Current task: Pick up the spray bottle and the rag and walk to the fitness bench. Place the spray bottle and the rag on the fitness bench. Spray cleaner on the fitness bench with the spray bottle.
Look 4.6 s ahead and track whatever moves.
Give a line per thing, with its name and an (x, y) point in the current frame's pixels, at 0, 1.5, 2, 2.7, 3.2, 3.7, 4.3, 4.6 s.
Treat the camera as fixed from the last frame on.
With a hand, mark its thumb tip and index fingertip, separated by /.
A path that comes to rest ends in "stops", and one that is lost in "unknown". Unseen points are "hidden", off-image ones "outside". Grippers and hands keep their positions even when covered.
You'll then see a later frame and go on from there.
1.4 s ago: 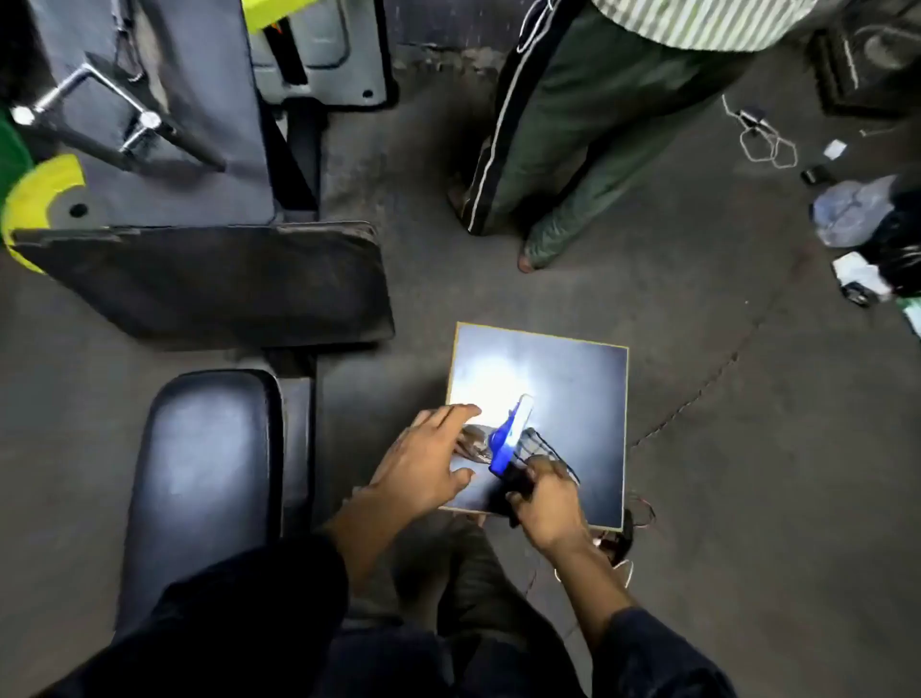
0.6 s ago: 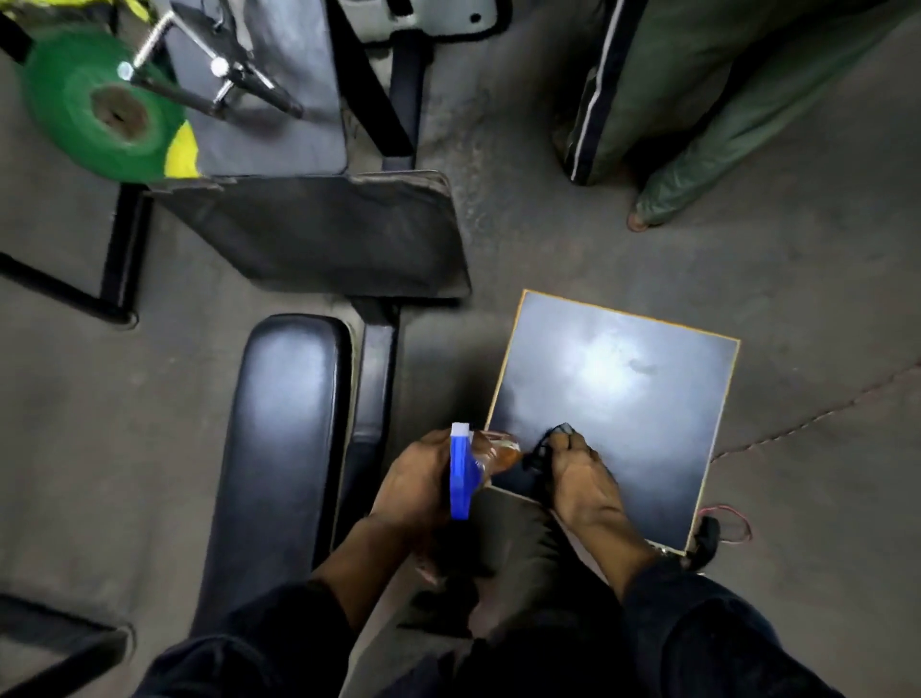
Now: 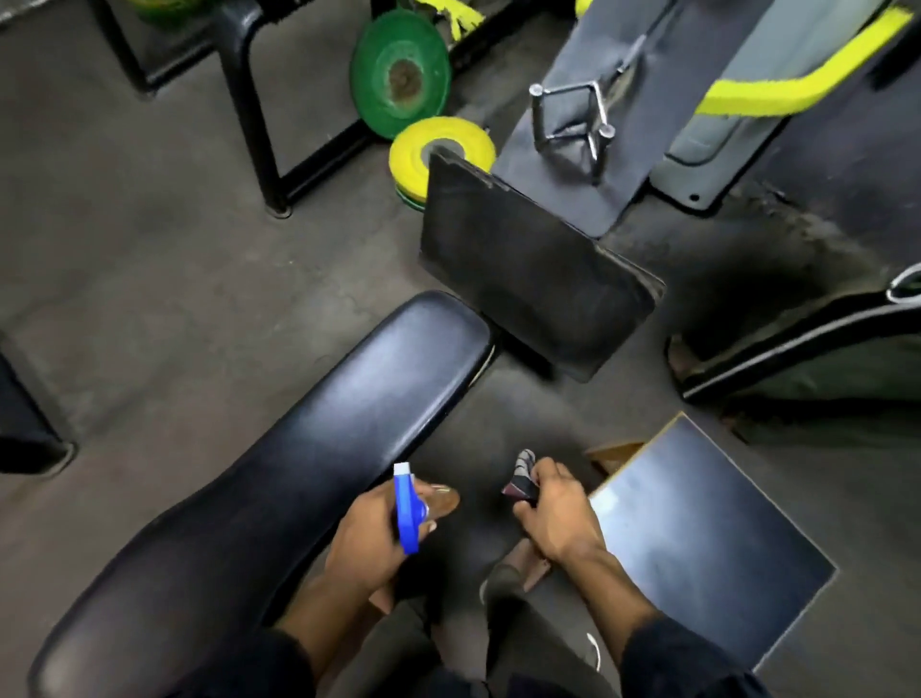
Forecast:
clear spray bottle with blue trigger head: (417, 507) (166, 543) (209, 483) (345, 378) (411, 385) (419, 381) (372, 410) (344, 445)
checkered rag with maroon edge: (524, 479) (282, 486) stops
left hand: (436, 522)/(447, 492) (211, 532)/(189, 529) (253, 493)/(249, 479) (372, 421)/(371, 409) (374, 369)/(366, 348) (375, 371)/(364, 346) (349, 381)/(339, 358) (301, 429)/(288, 413)
right hand: (517, 507)/(534, 485) (269, 499)/(270, 484) (197, 482)/(206, 448) (331, 390)/(344, 386) (403, 366)/(410, 373) (416, 365)/(427, 380) (367, 410)/(380, 419) (341, 443)/(356, 451)

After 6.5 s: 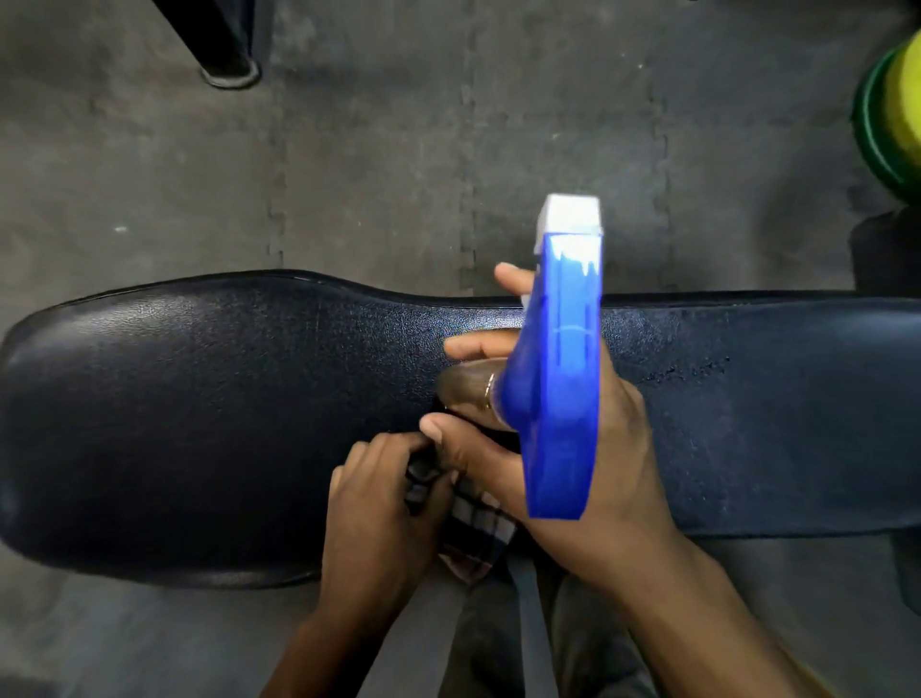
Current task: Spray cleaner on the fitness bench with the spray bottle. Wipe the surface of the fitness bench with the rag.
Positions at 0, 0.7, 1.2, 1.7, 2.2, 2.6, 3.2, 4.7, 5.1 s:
clear spray bottle with blue trigger head: (521, 383) (527, 352) (369, 365) stops
checkered rag with maroon edge: (463, 511) (466, 507) (543, 517) (797, 495) (911, 429) outside outside (740, 398) (835, 365)
left hand: (446, 476)/(436, 457) (446, 485)/(439, 463) (510, 526)/(523, 504) (758, 475)/(756, 445) (847, 390)/(858, 339) (832, 386)/(848, 340) (820, 383)/(842, 337) (655, 411)/(667, 354) (657, 410)/(671, 355)
right hand: (438, 432)/(494, 295) (481, 474)/(534, 341) (551, 583)/(571, 437) (761, 508)/(778, 475) outside outside (919, 413)/outside (687, 428)/(711, 364) (766, 360)/(803, 311)

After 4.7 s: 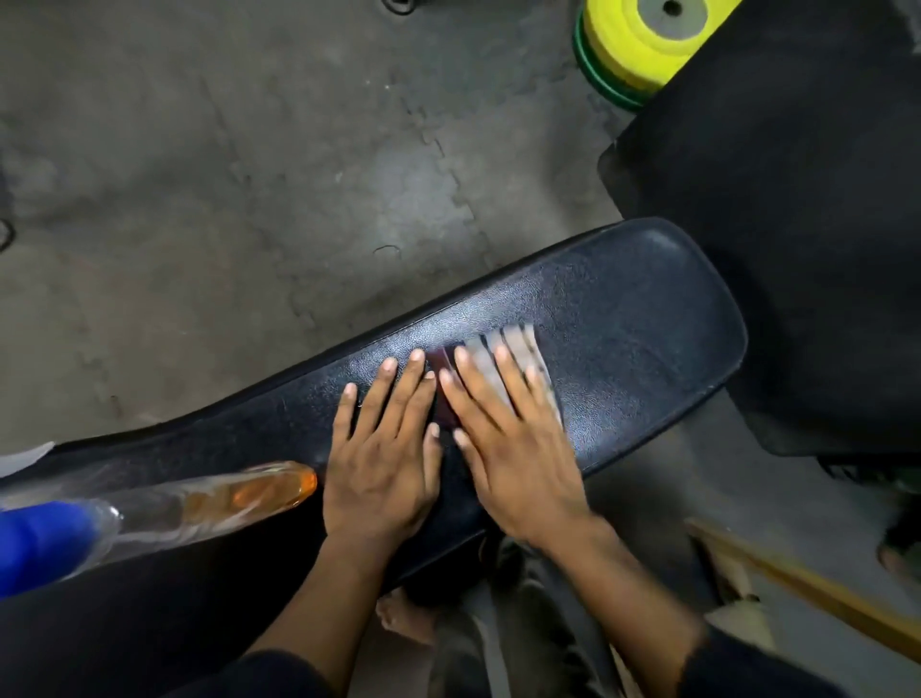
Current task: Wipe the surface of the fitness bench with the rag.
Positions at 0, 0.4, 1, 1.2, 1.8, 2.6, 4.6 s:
checkered rag with maroon edge: (494, 380) (554, 316) (560, 308) (489, 381) (434, 423) (420, 489) (355, 384)
left hand: (428, 425)/(421, 369) (429, 423)/(423, 369) (429, 427)/(424, 372) (426, 464)/(421, 410) (321, 634)/(336, 576) (217, 528)/(211, 510) (223, 519)/(195, 458)
right hand: (464, 426)/(458, 362) (502, 337)/(514, 282) (508, 331)/(517, 275) (463, 423)/(447, 364) (407, 474)/(388, 407) (407, 555)/(372, 489) (332, 442)/(305, 378)

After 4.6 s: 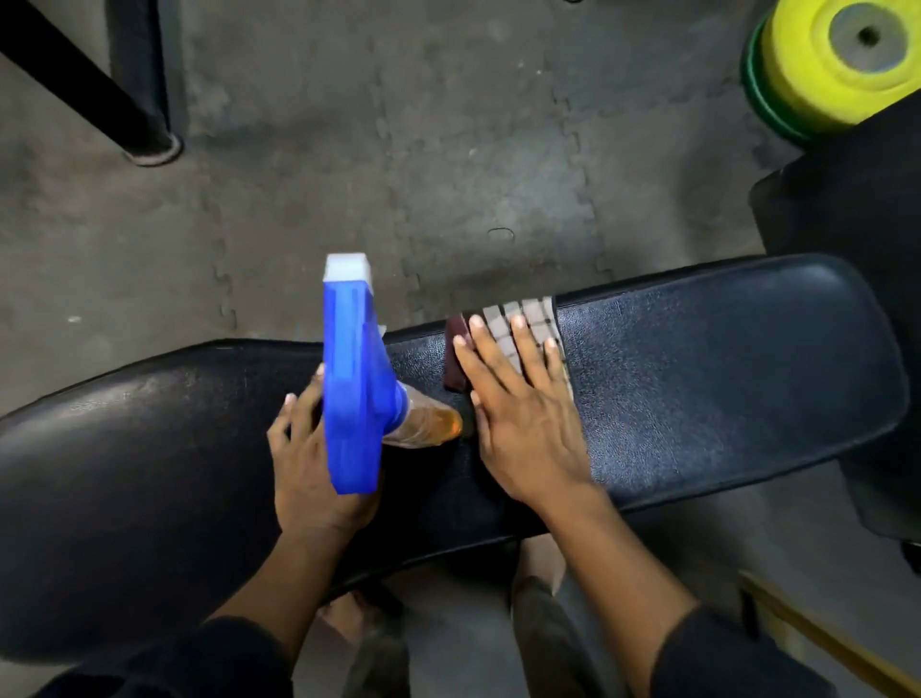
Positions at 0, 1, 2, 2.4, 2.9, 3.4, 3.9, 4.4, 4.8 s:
clear spray bottle with blue trigger head: (386, 403) (362, 497) (281, 677) (154, 688) (118, 697) (186, 658) (364, 585) (702, 452) (740, 410)
checkered rag with maroon edge: (507, 350) hidden (533, 433) (533, 433) (533, 433) (533, 433) (533, 433) (545, 407) (525, 420)
left hand: (364, 439)/(347, 380) (367, 419)/(363, 373) (197, 529)/(159, 477) (50, 575)/outside (52, 578)/outside (118, 548)/(95, 476) (355, 518)/(364, 445) (591, 416)/(593, 368) (582, 446)/(587, 381)
right hand: (478, 397)/(466, 332) (272, 467)/(314, 450) (210, 632)/(266, 626) (72, 666)/(115, 678) (25, 687)/(86, 676) (92, 639)/(138, 598) (285, 576)/(307, 564) (699, 439)/(737, 407) (732, 400)/(802, 382)

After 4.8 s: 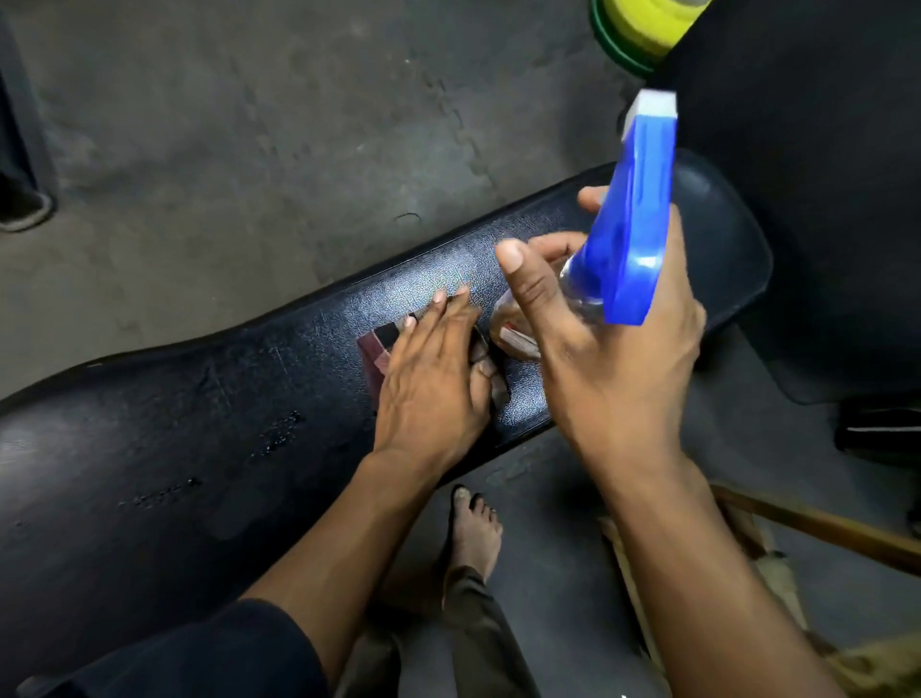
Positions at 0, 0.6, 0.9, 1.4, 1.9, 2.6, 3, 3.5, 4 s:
clear spray bottle with blue trigger head: (583, 273) (634, 255) (578, 310) stops
checkered rag with maroon edge: (432, 366) (435, 366) (451, 362) (448, 364) (333, 372) (268, 417) (301, 352) (258, 540) (123, 562)
left hand: (478, 367)/(468, 304) (472, 371)/(473, 307) (456, 382)/(457, 320) (405, 396)/(394, 344) (169, 424)/(141, 377) (129, 445)/(117, 392) (127, 444)/(120, 391) outside outside
right hand: (524, 232)/(592, 208) (555, 322)/(626, 274) (557, 343)/(636, 291) (450, 443)/(451, 402) (273, 412)/(269, 347) (199, 467)/(177, 402) (239, 386)/(247, 323) (177, 601)/(186, 522) (10, 644)/(11, 562)

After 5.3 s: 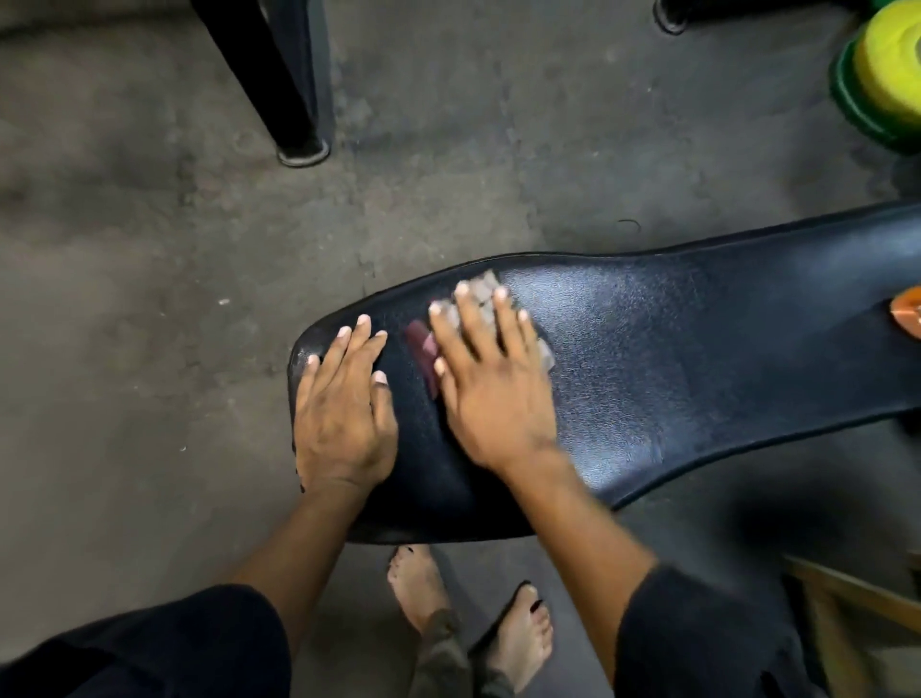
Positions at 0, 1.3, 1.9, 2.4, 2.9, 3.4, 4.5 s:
checkered rag with maroon edge: (478, 334) (447, 349) (425, 337) (433, 360) (387, 359) (373, 344) (400, 483)
left hand: (374, 376)/(376, 331) (361, 386)/(378, 350) (368, 437)/(338, 374) (381, 477)/(327, 401) (380, 484)/(333, 403) (379, 476)/(329, 405) (336, 470)/(327, 401)
right hand: (444, 361)/(444, 302) (409, 366)/(415, 312) (392, 356)/(401, 300) (408, 375)/(416, 320) (381, 387)/(375, 331) (355, 370)/(341, 320) (374, 535)/(374, 469)

